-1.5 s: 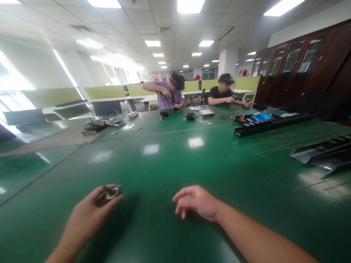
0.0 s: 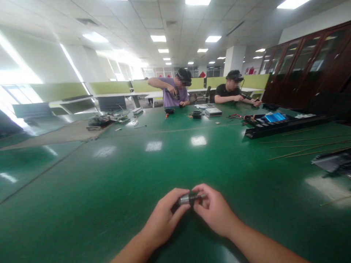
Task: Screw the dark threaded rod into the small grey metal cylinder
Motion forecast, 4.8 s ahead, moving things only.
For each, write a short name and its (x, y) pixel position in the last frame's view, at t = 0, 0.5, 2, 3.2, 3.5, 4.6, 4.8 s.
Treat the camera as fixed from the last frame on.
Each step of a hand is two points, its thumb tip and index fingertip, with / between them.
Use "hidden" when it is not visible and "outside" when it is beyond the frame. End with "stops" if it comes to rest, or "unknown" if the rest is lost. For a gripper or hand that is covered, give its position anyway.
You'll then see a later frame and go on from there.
right hand: (195, 207)/(192, 195) (195, 205)/(192, 196) (195, 208)/(193, 202) (194, 208)/(193, 205) (194, 208)/(194, 205) stops

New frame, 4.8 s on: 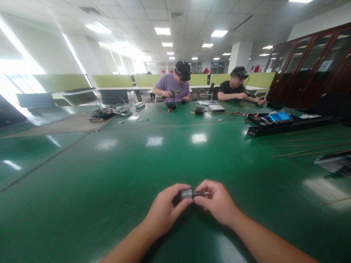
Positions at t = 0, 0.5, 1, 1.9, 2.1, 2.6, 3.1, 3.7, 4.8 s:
left hand: (189, 200)/(190, 190) (189, 200)/(191, 190) (189, 200)/(190, 190) (188, 198)/(189, 188) (187, 199)/(189, 188) (185, 195)/(188, 187) stops
right hand: (195, 200)/(197, 197) (195, 200)/(198, 197) (194, 199)/(198, 197) (195, 197)/(199, 194) (195, 197)/(200, 194) (195, 196)/(200, 193) (197, 195)/(200, 193) (199, 194)/(201, 192) (199, 192)/(202, 191)

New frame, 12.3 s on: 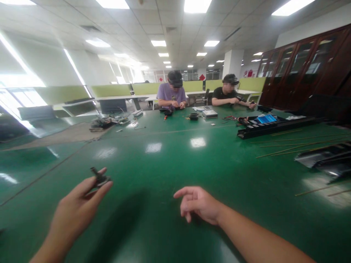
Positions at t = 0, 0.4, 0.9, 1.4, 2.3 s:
small grey metal cylinder with dark threaded rod: (100, 179) (173, 190) (177, 196) stops
left hand: (120, 178)/(117, 169) (175, 194)/(173, 178) (177, 200)/(180, 189) (179, 202)/(181, 192) (179, 203)/(181, 193)
right hand: (181, 208)/(176, 199) (190, 195)/(188, 178) (188, 204)/(183, 189) (186, 203)/(182, 193) (185, 202)/(182, 198)

